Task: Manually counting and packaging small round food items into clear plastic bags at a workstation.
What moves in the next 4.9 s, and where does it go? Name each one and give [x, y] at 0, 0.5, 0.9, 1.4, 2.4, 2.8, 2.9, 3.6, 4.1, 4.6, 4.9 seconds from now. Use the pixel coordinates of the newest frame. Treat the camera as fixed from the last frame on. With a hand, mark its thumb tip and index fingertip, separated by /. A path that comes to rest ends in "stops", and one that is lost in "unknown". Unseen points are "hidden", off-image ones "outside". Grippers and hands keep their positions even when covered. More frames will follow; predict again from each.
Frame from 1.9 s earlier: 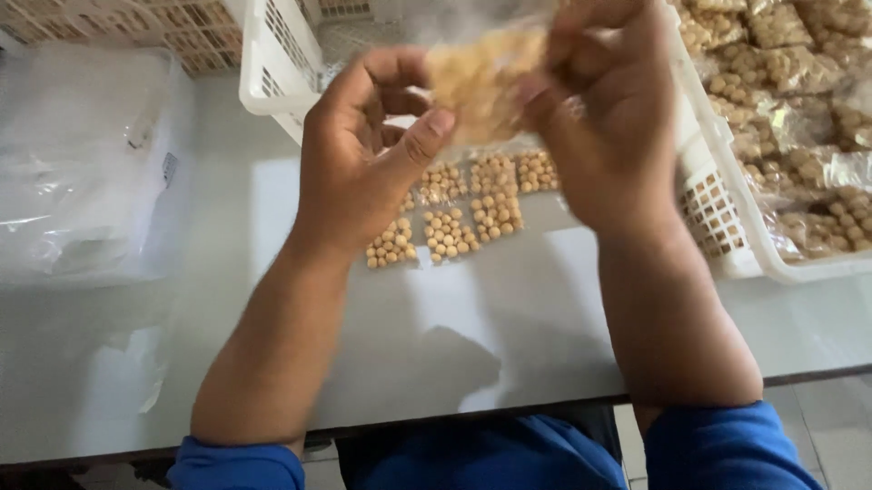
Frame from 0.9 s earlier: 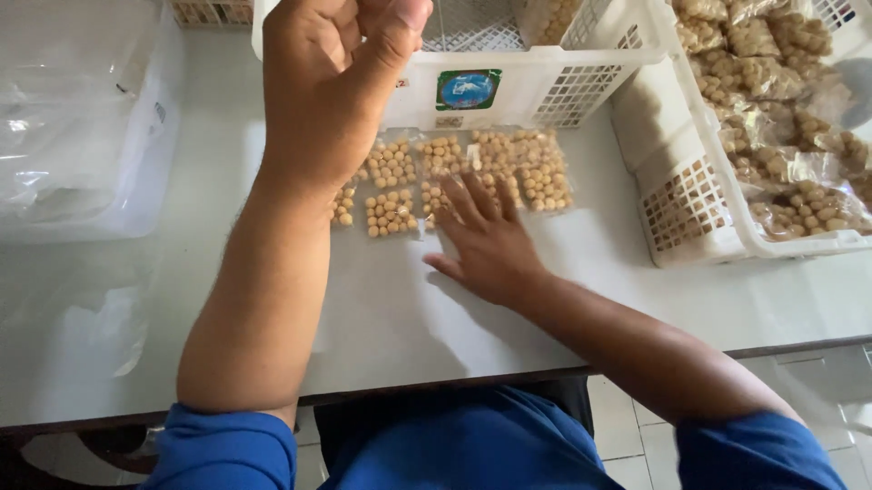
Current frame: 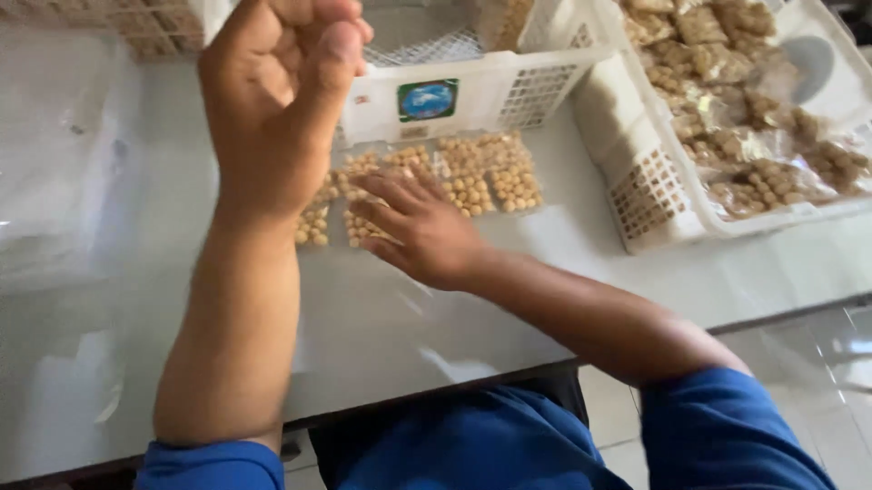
small clear bag of round snacks: [837, 163] [837, 163] [834, 153] [743, 45] [467, 35] [455, 55] [455, 58] [461, 21] [441, 38] [436, 42] [480, 1]
left hand: [345, 23]/[347, 29] [399, 70]/[399, 64] [406, 73]/[409, 67] [483, 127]/[480, 93] [439, 79]/[424, 74] [442, 94]/[426, 86] [442, 91]/[428, 87] [439, 81]/[425, 64] [428, 79]/[417, 69] [428, 79]/[410, 59] [453, 98]/[454, 35]
right hand: [369, 240]/[357, 207] [806, 105]/[818, 72] [814, 147]/[853, 156] [684, 78]/[714, 67] [465, 76]/[463, 71] [464, 70]/[466, 62] [463, 72]/[466, 51] [461, 64]/[510, 56] [461, 77]/[485, 66] [462, 76]/[476, 69] [454, 71]/[440, 57]

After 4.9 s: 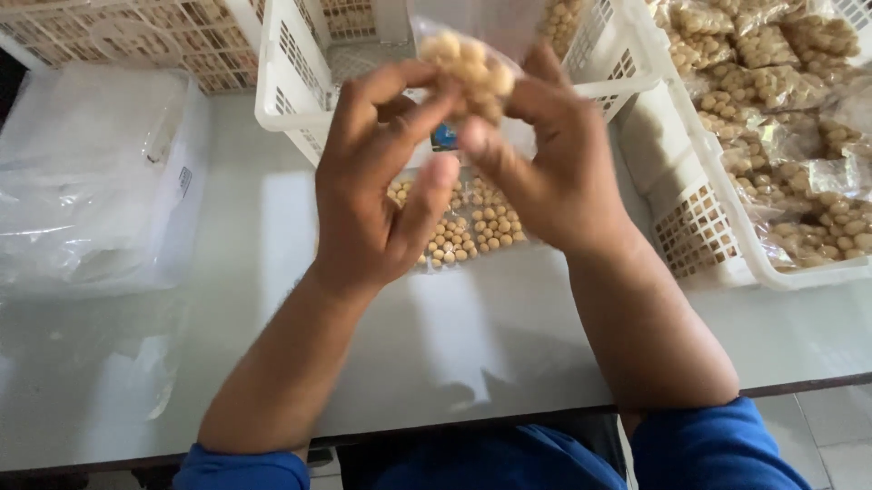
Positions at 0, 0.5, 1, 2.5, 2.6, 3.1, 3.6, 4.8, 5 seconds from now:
small clear bag of round snacks: [467, 71] [414, 143] [332, 302] hidden hidden hidden [335, 298] stops
small clear bag of round snacks: hidden hidden hidden [619, 184] [573, 197] [485, 109] [487, 62] [393, 228] [400, 294]
left hand: [445, 158]/[455, 91] [403, 163]/[393, 142] [326, 307]/[304, 287] [440, 299]/[437, 224] [489, 274]/[482, 179] [477, 151]/[476, 125] [489, 127]/[473, 87] [190, 55]/[199, 41] [190, 58]/[204, 66]
right hand: [455, 126]/[448, 107] [461, 122]/[472, 78] [648, 126]/[640, 109] [653, 130]/[649, 130] [593, 139]/[590, 134] [523, 122]/[522, 110] [502, 155]/[504, 85] [430, 219]/[421, 220] [425, 286]/[422, 295]

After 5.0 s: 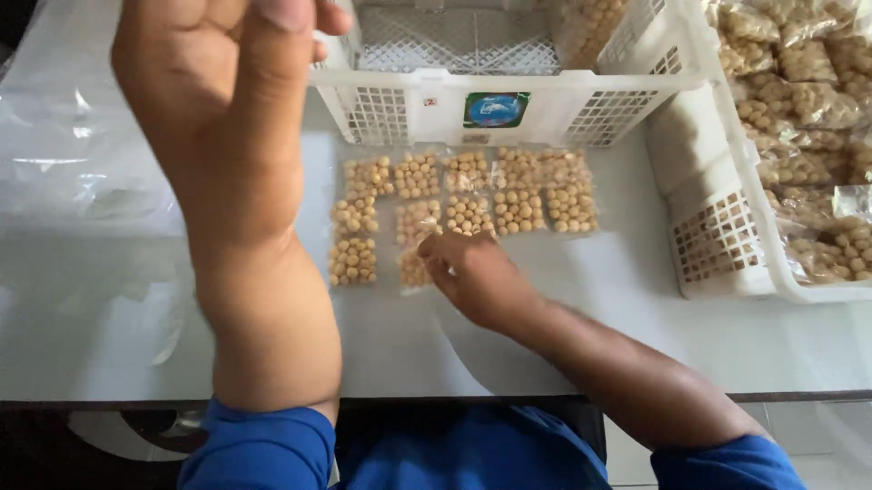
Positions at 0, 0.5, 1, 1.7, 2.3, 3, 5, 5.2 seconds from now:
small clear bag of round snacks: hidden hidden hidden [647, 104] [573, 59] [555, 39] [456, 253] [453, 249]
left hand: outside outside outside [606, 158]/[600, 94] [564, 118]/[549, 77] [557, 102]/[523, 79] [490, 31]/[484, 0] [486, 37]/[462, 42]
right hand: [440, 261]/[437, 270] [516, 249]/[504, 217] [844, 252]/outside [662, 120]/[635, 108] [589, 89]/[608, 62] [600, 84]/[586, 54] [461, 255]/[477, 249] [462, 287]/[464, 265]

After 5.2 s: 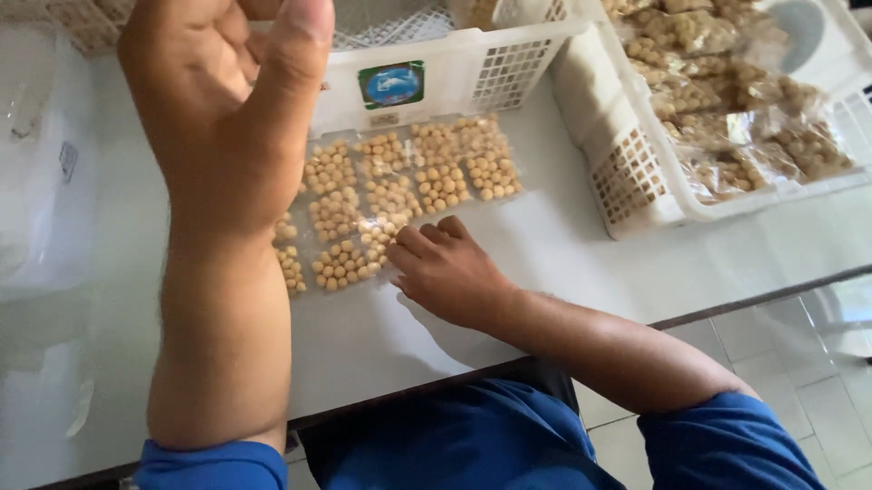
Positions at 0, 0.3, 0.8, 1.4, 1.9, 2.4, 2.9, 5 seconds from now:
small clear bag of round snacks: hidden hidden hidden [551, 65] [445, 19] [432, 25] outside [442, 231]
left hand: outside/[297, 11] outside outside [486, 109]/[492, 55] [438, 76]/[428, 52] [430, 74]/[427, 45] [408, 55]/outside [352, 16]/outside
right hand: [402, 278]/[399, 255] [554, 177]/[552, 176] [720, 162]/[799, 176] [586, 67]/[580, 70] [457, 49]/[471, 35] [445, 61]/[459, 49] [414, 56]/outside [445, 247]/[442, 213]

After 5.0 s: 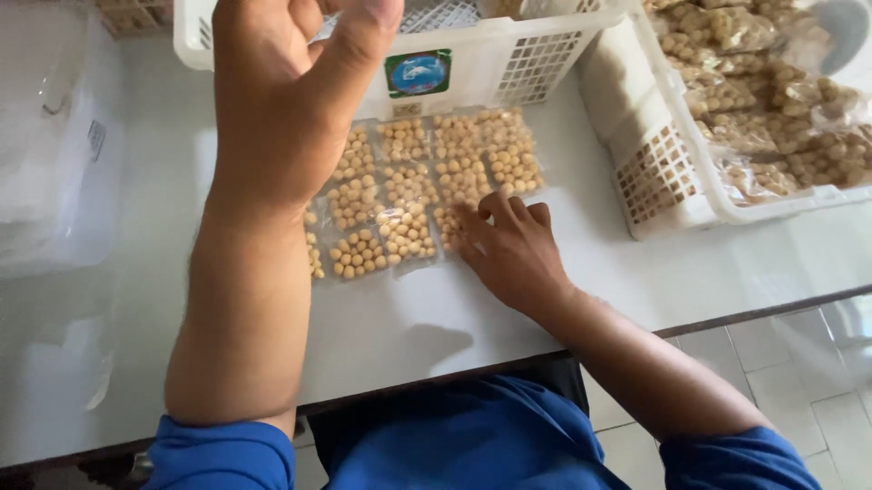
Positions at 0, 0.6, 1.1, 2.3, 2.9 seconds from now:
small clear bag of round snacks: hidden hidden [803, 44] [461, 7] outside
left hand: outside outside outside [453, 48]/[433, 37] [431, 26]/[410, 45]
right hand: [460, 241]/[458, 206] [764, 72]/[777, 94] [832, 35]/[832, 63] [480, 38]/outside [476, 22]/[525, 25]

